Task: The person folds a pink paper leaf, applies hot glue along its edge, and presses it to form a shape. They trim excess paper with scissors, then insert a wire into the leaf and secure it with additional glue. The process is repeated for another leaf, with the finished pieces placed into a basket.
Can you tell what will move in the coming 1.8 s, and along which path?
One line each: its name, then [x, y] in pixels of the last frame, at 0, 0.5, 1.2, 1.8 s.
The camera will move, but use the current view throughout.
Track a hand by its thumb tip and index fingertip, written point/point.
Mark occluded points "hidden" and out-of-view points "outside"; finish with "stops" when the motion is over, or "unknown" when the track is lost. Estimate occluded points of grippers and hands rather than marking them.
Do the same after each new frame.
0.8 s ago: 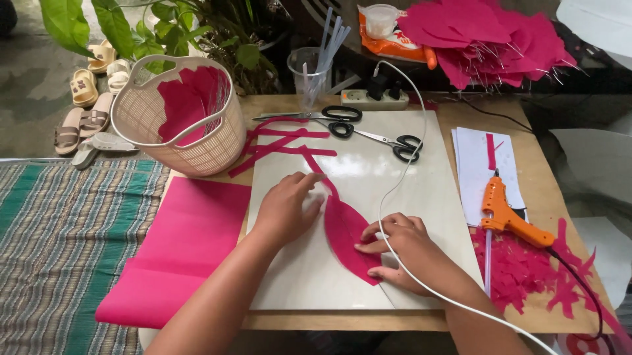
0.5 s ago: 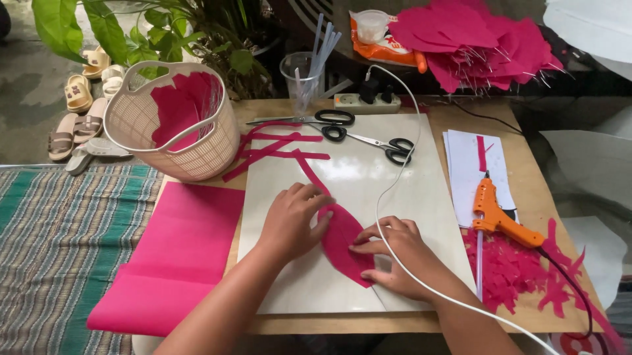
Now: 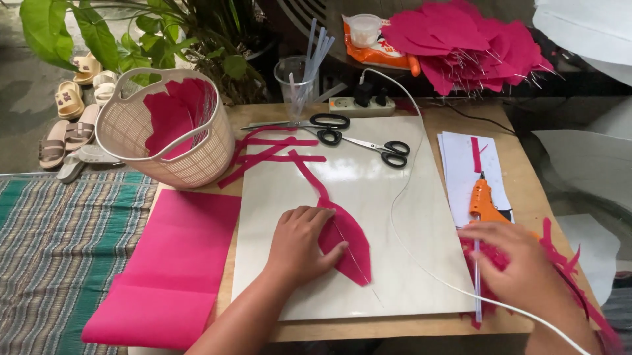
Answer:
orange hot glue gun: [484, 207] [485, 212] [479, 230] [386, 247]
left hand: [343, 245]/[331, 213] [352, 258]/[333, 215] [351, 265]/[331, 212] [353, 263]/[328, 208]
right hand: [479, 264]/[462, 238] [511, 246]/[520, 211] [484, 256]/[488, 228] [399, 267]/[390, 256]

